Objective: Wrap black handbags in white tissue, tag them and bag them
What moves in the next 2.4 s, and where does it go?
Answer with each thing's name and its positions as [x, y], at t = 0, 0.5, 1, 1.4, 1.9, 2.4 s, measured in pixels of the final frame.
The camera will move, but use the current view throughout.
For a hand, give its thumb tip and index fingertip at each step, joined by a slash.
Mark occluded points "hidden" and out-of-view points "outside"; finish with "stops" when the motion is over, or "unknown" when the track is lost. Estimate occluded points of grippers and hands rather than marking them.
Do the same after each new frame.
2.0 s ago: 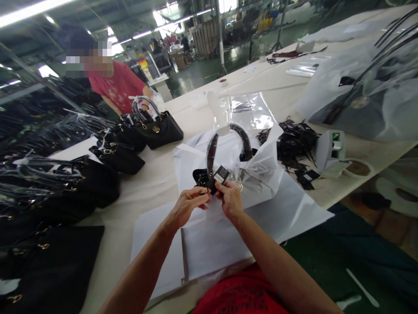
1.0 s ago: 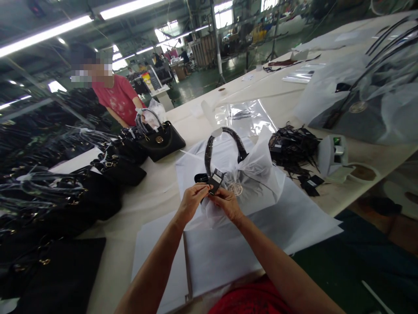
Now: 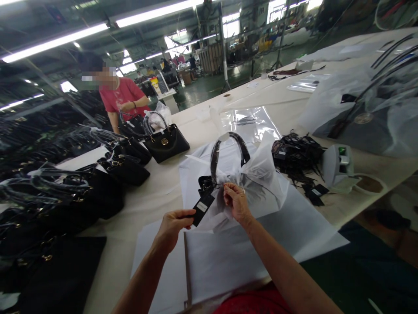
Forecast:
black handbag wrapped in white tissue: [242, 181] [243, 183] [242, 203] [240, 207] [250, 205] [293, 187]
black hang tag: [202, 208] [229, 226] [256, 233] [256, 233] hidden hidden
left hand: [196, 220]/[196, 212] [227, 247]/[227, 242] [219, 229]/[225, 226] [193, 212]/[190, 223] [257, 211]/[254, 190] [313, 128]/[303, 118]
right hand: [225, 187]/[225, 188] [225, 190]/[224, 193] [240, 206]/[239, 200] [236, 228]/[234, 223] [238, 237]/[244, 228] [257, 222]/[253, 225]

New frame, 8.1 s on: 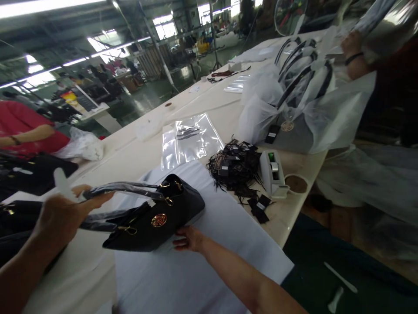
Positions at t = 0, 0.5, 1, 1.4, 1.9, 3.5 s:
white tissue sheet: [196, 253] [196, 253] [196, 253] [186, 265] [174, 274] [97, 305]
right hand: [177, 233]/[177, 232] [297, 198]/[292, 189] [281, 217]/[285, 219] outside/[220, 304] [219, 302]/[214, 287] [166, 231]/[169, 231]

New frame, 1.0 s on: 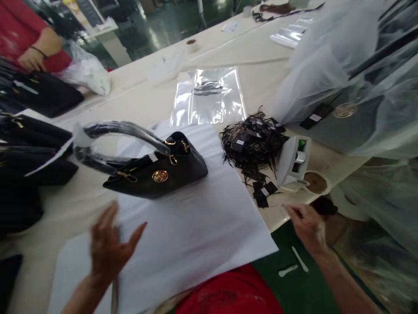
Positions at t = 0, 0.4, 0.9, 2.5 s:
white tissue sheet: [189, 222] [180, 221] [167, 225] [82, 244]
right hand: [286, 207]/[288, 210] [209, 264]/[201, 251] [201, 250]/[200, 238] [165, 187]/[168, 187]

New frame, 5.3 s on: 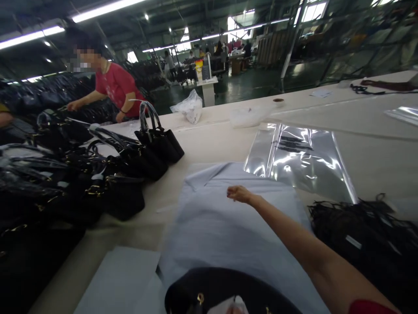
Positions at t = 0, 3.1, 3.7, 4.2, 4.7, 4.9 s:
white tissue sheet: [232, 231] [238, 305] outside [233, 312] [228, 307] [224, 307]
right hand: [228, 198]/[228, 199] outside outside outside outside outside

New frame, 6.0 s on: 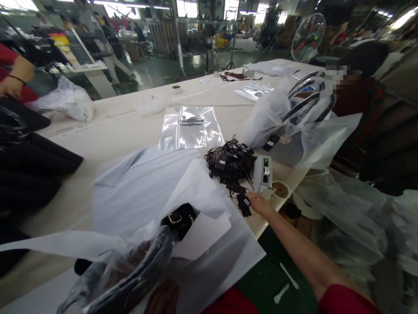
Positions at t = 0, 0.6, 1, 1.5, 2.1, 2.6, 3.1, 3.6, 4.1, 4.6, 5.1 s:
white tissue sheet: hidden [154, 248] [144, 269] [144, 269] [144, 269] [144, 269] [144, 269] [144, 269] [144, 269] [146, 270] [150, 269]
black hang tag: [247, 201] [247, 198] [249, 198] [243, 232] [233, 258] [226, 268] [228, 282] outside outside outside [126, 306]
right hand: [254, 200]/[244, 197] [255, 204]/[243, 197] [248, 195]/[248, 199] [252, 235]/[250, 234] [241, 259]/[242, 259] [235, 271]/[235, 269] [235, 300]/[234, 299] [195, 313]/[192, 290] outside [105, 279]/[126, 285] [115, 269]/[129, 280]

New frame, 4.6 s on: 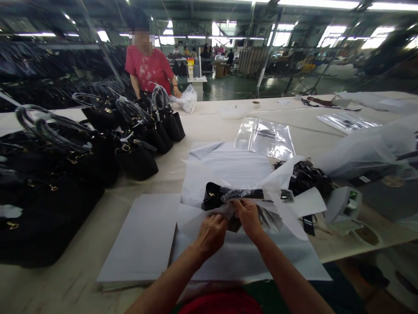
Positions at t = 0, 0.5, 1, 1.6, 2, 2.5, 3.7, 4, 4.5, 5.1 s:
white tissue sheet: [238, 214] [241, 214] [245, 212] stops
black hang tag: [235, 222] [235, 222] [236, 223] [235, 223] [234, 223] [238, 223] [241, 229] [237, 219] [231, 213] [233, 202]
left hand: [223, 223]/[228, 220] [224, 193]/[229, 195] [229, 197]/[234, 192] [226, 198]/[232, 194] [225, 194]/[225, 193] [212, 191]/[209, 192] [225, 224]/[227, 224] [224, 229]/[221, 230] [222, 231]/[222, 232] [228, 223]/[230, 213]

